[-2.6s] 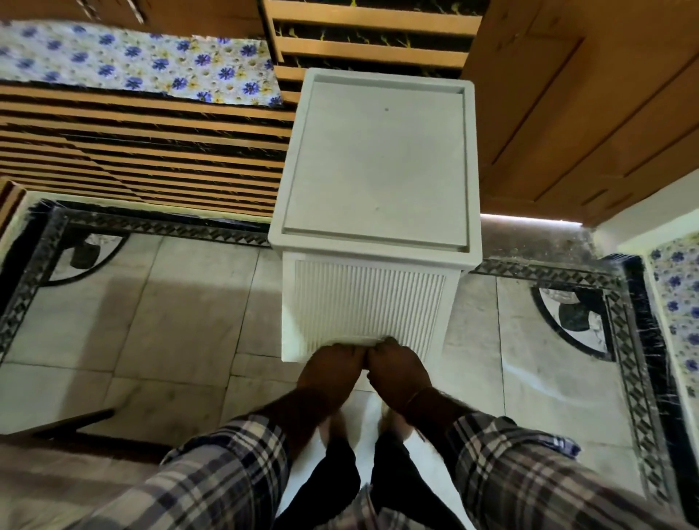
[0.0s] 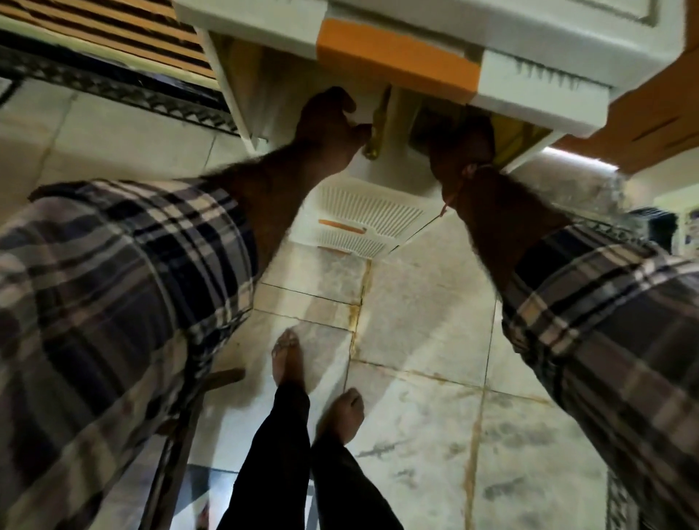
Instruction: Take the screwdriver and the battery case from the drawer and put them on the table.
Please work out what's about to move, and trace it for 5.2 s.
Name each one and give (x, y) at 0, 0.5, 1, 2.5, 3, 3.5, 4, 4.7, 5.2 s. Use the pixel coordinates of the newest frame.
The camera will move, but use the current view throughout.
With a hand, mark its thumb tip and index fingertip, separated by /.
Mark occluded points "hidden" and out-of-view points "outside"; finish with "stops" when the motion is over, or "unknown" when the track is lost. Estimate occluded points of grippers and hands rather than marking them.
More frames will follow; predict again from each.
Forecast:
white ribbed drawer flap with orange handle: (399, 55) (399, 55) (399, 55) (399, 55) (399, 60) (393, 74) (385, 135) (365, 178) (373, 151)
yellow screwdriver: (377, 129) (381, 103) (363, 144) outside outside stops
small blue battery case: hidden hidden (398, 144) outside outside stops

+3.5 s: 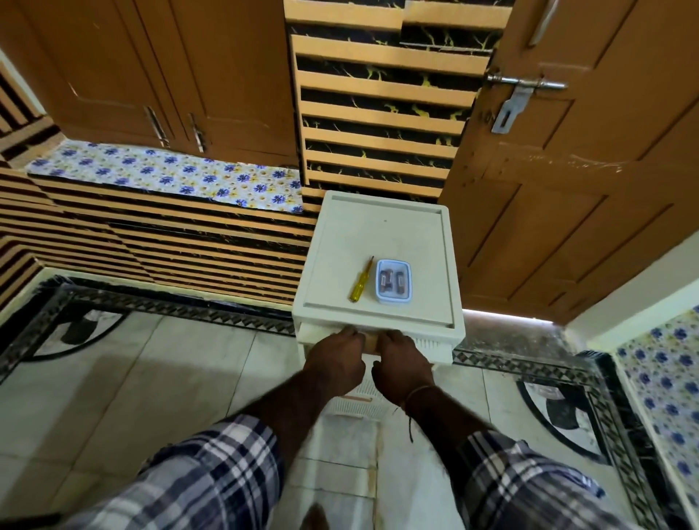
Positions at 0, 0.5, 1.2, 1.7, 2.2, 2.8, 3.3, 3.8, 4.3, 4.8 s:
white ribbed drawer flap with orange handle: (374, 341) (374, 367) (368, 377) (370, 357) (372, 356) (371, 332) (371, 332) (371, 332) hidden hidden
yellow screwdriver: (362, 281) (362, 281) (362, 281) (362, 281) (362, 281) (362, 278) (363, 276) (243, 275) outside outside
small blue battery case: (393, 281) (393, 281) (393, 281) (393, 281) (393, 281) (393, 277) (385, 284) (293, 264) (11, 466) outside
left hand: (356, 358)/(362, 347) (357, 410)/(350, 414) (342, 457)/(346, 415) (344, 401)/(349, 366) (342, 393)/(350, 369) (359, 294)/(356, 281) (359, 281)/(350, 274) (258, 280)/(253, 287) outside outside
right hand: (378, 362)/(380, 345) (368, 415)/(378, 412) (379, 463)/(371, 421) (381, 409)/(380, 369) (376, 400)/(377, 367) (391, 299)/(400, 285) (395, 275)/(407, 286) (303, 253)/(311, 259) (15, 442)/(19, 441) outside

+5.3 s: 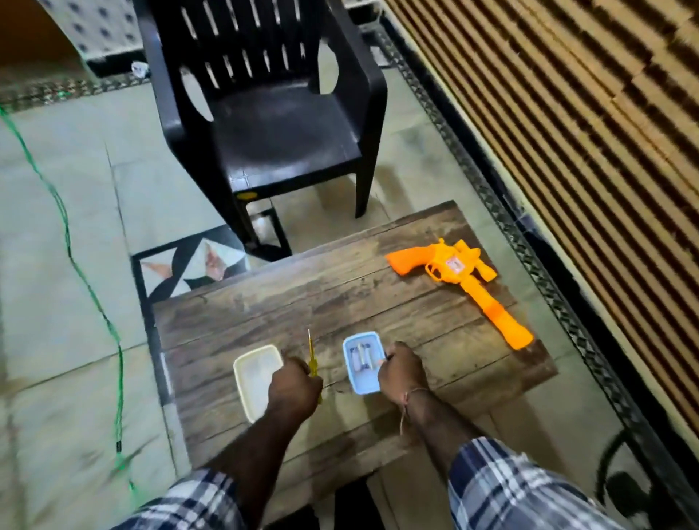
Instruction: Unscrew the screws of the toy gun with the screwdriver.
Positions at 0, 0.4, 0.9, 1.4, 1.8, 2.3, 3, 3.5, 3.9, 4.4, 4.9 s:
yellow screwdriver: (312, 361) (313, 361) (311, 362) (306, 363) (316, 379) stops
small blue battery case: (365, 362) (349, 361) (340, 356) stops
left hand: (320, 379)/(313, 376) (318, 378)/(309, 379) (330, 379)/(316, 381) (318, 380)/(307, 382) (308, 372)/(302, 359) (285, 460)/(301, 425) (11, 375)/(42, 354) (35, 267)/(71, 251) (161, 198)/(201, 187) (255, 214)/(291, 227) (213, 282)/(249, 309)
right hand: (385, 362)/(385, 357) (369, 360)/(367, 352) (361, 352)/(359, 345) (367, 365)/(374, 353) (379, 387)/(393, 372) (376, 473)/(405, 432) (188, 384)/(231, 356) (207, 351)/(235, 346) (279, 311)/(309, 315) (239, 345)/(274, 375) (87, 400)/(109, 462)

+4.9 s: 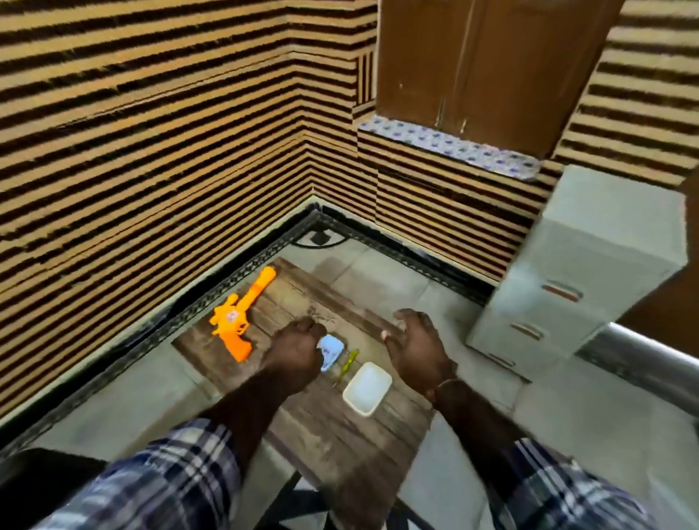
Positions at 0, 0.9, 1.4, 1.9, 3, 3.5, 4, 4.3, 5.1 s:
left hand: (317, 356)/(321, 337) (295, 311)/(308, 304) (286, 310)/(297, 309) (307, 323)/(313, 316) (224, 341)/(231, 324) (212, 334)/(219, 319) (221, 322)/(225, 315) (213, 314)/(217, 317) (211, 324)/(218, 326)
right hand: (386, 336)/(396, 315) (326, 327)/(345, 323) (322, 341)/(335, 337) (330, 334)/(341, 330) (259, 371)/(279, 360) (253, 371)/(272, 362) (242, 363)/(256, 350) (223, 360)/(242, 337) (228, 365)/(241, 343)

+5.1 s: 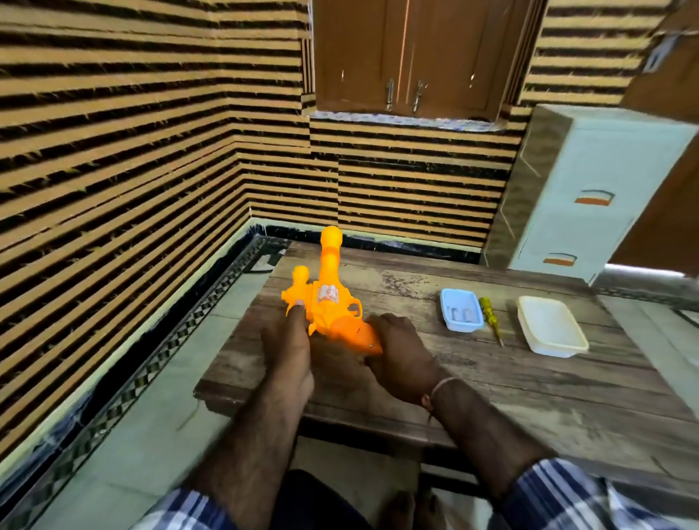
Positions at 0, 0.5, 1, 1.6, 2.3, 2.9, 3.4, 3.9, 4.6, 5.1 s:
yellow screwdriver: (491, 319) (491, 319) (491, 319) (484, 311) (488, 278) (439, 284) (435, 285) (430, 290) (423, 274) (438, 281)
orange toy gun: (329, 297) (386, 283) (379, 288) (350, 290) (352, 292) (357, 283) (354, 286) (354, 290) (356, 285) (357, 284)
left hand: (300, 300)/(307, 303) (390, 283)/(398, 286) (392, 290)/(407, 292) (360, 288)/(368, 288) (360, 290)/(371, 289) (362, 284)/(377, 294) (360, 286)/(367, 296) (361, 291)/(368, 298) (362, 286)/(367, 293) (366, 285)/(372, 290)
right hand: (360, 355)/(364, 314) (432, 353)/(435, 315) (422, 359)/(428, 314) (498, 315)/(495, 312) (476, 293)/(470, 284) (431, 307)/(429, 304) (429, 310)/(425, 302) (424, 318)/(427, 315) (431, 310)/(432, 277) (431, 310)/(440, 303)

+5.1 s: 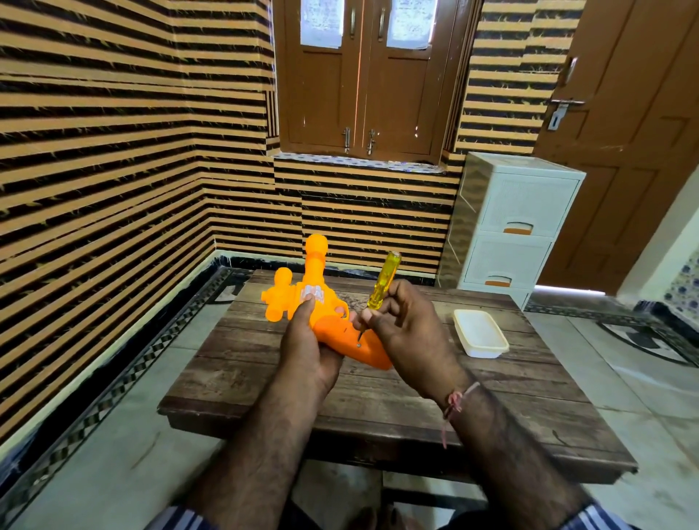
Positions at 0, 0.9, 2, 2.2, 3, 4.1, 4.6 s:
yellow screwdriver: (379, 292) (374, 302) (366, 300) (374, 302) stops
right hand: (366, 310)/(373, 304) (363, 318)/(371, 313) (350, 321)/(368, 315) (351, 320)/(371, 322) (347, 321)/(376, 326) (345, 320)/(372, 319) (346, 326)/(390, 240)

